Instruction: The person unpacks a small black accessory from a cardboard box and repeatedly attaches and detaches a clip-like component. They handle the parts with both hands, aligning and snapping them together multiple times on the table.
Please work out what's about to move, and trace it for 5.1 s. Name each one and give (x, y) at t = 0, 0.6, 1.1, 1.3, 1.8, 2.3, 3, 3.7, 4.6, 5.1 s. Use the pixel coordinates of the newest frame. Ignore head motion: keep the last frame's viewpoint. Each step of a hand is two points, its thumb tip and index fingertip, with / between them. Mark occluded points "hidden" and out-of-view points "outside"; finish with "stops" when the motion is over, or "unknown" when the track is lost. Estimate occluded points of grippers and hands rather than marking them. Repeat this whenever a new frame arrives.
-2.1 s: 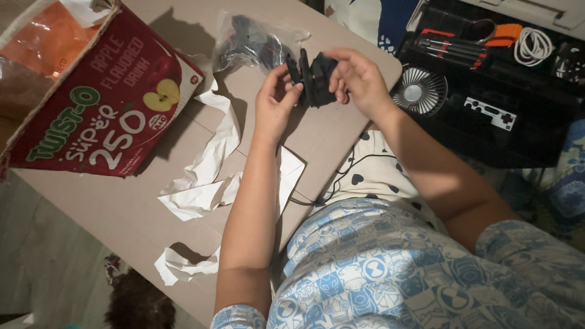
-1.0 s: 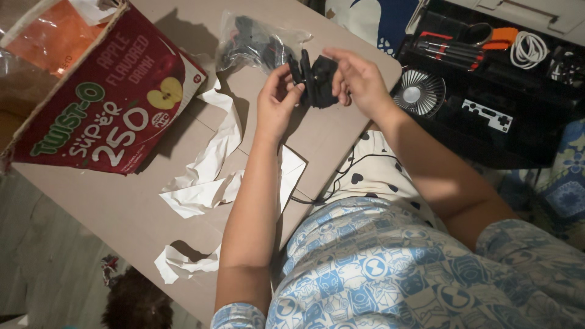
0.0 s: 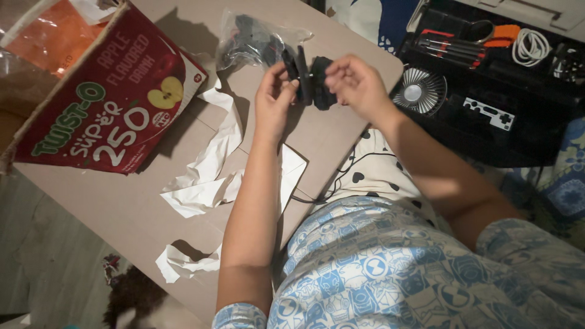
black plastic clamp bar: (304, 75) (300, 72) (313, 75) (316, 77) (320, 124) (314, 127) stops
black plastic clamp bar: (291, 67) (287, 68) (304, 73) (305, 74) (285, 67) (298, 71) (313, 78) (325, 76) (332, 70) (345, 52)
silver metal screw: hidden hidden hidden hidden (298, 68) (312, 77) (325, 77) hidden (312, 77) (298, 67)
left hand: (295, 83)/(290, 64) (295, 82)/(287, 57) (310, 92)/(303, 62) (309, 92)/(302, 62) (287, 77)/(283, 64) (302, 88)/(296, 72) (310, 89)/(306, 75) (317, 90)/(311, 75) (300, 77)/(303, 74) (286, 74)/(289, 65)
right hand: (330, 81)/(327, 72) (321, 110)/(321, 92) (320, 98)/(321, 81) (322, 96)/(324, 81) (334, 133)/(333, 117) (312, 103)/(313, 75) (319, 98)/(317, 83) (333, 76)/(327, 77) (325, 88)/(325, 71) (355, 54)/(333, 50)

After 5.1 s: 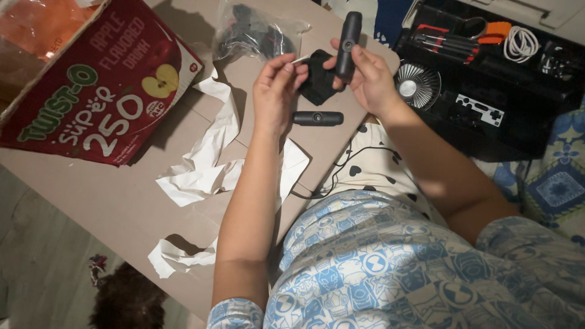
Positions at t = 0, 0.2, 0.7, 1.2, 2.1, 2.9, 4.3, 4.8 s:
black plastic clamp bar: (317, 118) (317, 118) (317, 118) (317, 118) (317, 118) (317, 118) (318, 119) (309, 73)
black plastic clamp bar: (348, 46) (342, 52) (304, 61) (296, 51) (291, 54) (294, 45) (302, 80) (294, 86)
silver metal screw: (300, 60) (298, 74) (297, 103) hidden hidden hidden hidden hidden
black cloth: (319, 79) (319, 79) (319, 79) (315, 81) (295, 58) (301, 51) (333, 139) (328, 120)
left hand: (288, 67)/(291, 57) (286, 69)/(287, 62) (292, 67)/(304, 71) (281, 60)/(292, 67) (295, 66)/(302, 72) (293, 62)/(300, 53) (308, 71)/(290, 73) (283, 73)/(304, 65)
right hand: (359, 48)/(335, 44) (348, 54)/(329, 48) (308, 67)/(306, 60) (317, 65)/(314, 53) (314, 42)/(303, 23) (307, 60)/(309, 52) (334, 123)/(330, 108) (325, 91)/(324, 74)

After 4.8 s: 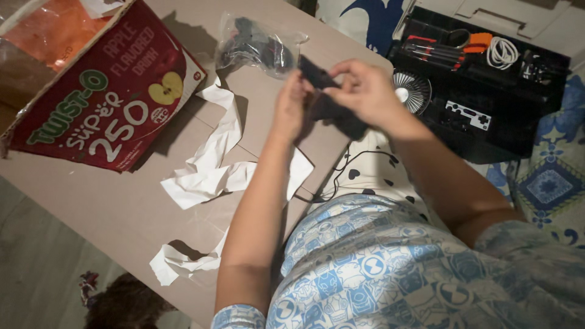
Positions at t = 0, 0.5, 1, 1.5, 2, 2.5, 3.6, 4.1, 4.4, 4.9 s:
black plastic clamp bar: (317, 76) (293, 70) (295, 71) (296, 72) (305, 69) (314, 67) hidden (305, 75) (300, 87) (298, 87)
black cloth: (338, 114) (309, 95) (299, 72) (312, 85) (329, 89) (327, 99) (318, 92) (319, 95) (320, 110) (320, 124)
left hand: (291, 79)/(310, 72) (276, 73)/(310, 77) (291, 79)/(310, 74) (291, 77)/(311, 71) (306, 78)/(320, 78) (297, 72)/(312, 77) (297, 74)/(311, 70) (299, 78)/(311, 74) (285, 78)/(305, 75) (279, 75)/(303, 82)
right hand: (331, 96)/(330, 80) (314, 98)/(314, 82) (312, 85)/(311, 69) (315, 110)/(316, 84) (329, 93)/(333, 79) (327, 88)/(328, 78) (319, 97)/(318, 86) (320, 100)/(321, 88) (320, 115)/(320, 105) (324, 125)/(317, 112)

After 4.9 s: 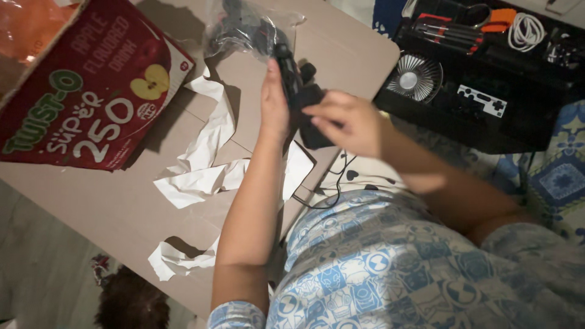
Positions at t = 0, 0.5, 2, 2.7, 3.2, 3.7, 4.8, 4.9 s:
black plastic clamp bar: (288, 77) (267, 72) hidden (309, 92) stops
black plastic clamp bar: (306, 73) (306, 73) (304, 57) (325, 62) (323, 67) (328, 59) (321, 67) (322, 66)
silver metal screw: hidden hidden hidden (291, 74) (308, 69) (311, 62) (311, 70) (311, 70)
black cloth: (314, 117) (334, 31) (328, 26) stops
left hand: (268, 64)/(294, 70) (244, 62)/(277, 66) (302, 67)/(297, 61) (279, 63)/(278, 55) (297, 66)/(292, 63) (298, 68)/(302, 58) (309, 71)/(306, 74) (310, 70)/(307, 74)
right hand: (318, 118)/(309, 104) (348, 32)/(352, 21) (305, 94)/(300, 69) (325, 82)/(316, 67) (324, 84)/(315, 66) (328, 75)/(319, 59) (322, 83)/(313, 63) (323, 83)/(314, 63)

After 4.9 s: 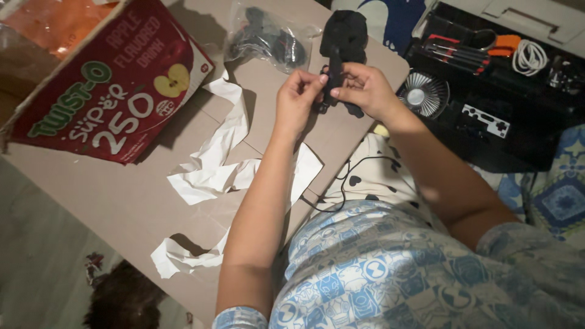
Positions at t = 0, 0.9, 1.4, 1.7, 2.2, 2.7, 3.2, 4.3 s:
silver metal screw: (324, 79) (327, 79) (343, 73) stops

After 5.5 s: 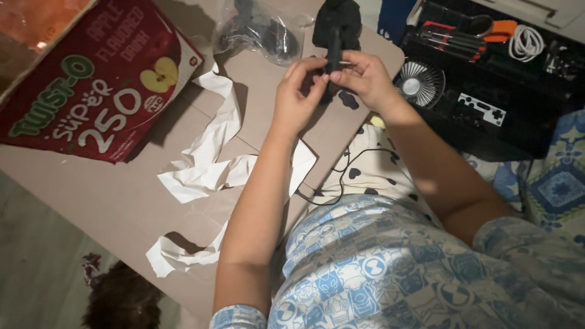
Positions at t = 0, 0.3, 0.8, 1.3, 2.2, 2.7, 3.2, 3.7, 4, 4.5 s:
black plastic clamp bar: (325, 93) (325, 93) (325, 93) (325, 93) (325, 93) (329, 92) (347, 64) (338, 67) (331, 68) (333, 65)
black plastic clamp bar: (334, 58) (334, 56) (324, 58) (322, 59) (305, 53) (309, 53) (312, 53) stops
silver metal screw: (345, 63) (344, 62) (336, 60) (333, 61) (318, 59) (321, 59) (323, 60) stops
left hand: (325, 78)/(323, 65) (330, 79)/(325, 61) (323, 76)/(314, 58) (326, 76)/(313, 57) (310, 67)/(300, 49) (311, 66)/(301, 50) (314, 68)/(305, 53) (317, 71)/(308, 61) stops
right hand: (335, 76)/(329, 62) (336, 70)/(329, 54) (341, 63)/(338, 55) (339, 65)/(336, 59) (332, 65)/(334, 58) (327, 73)/(332, 71) (351, 51)/(351, 51) (342, 60)/(343, 55) (339, 69)/(344, 52) (339, 67)/(345, 46)

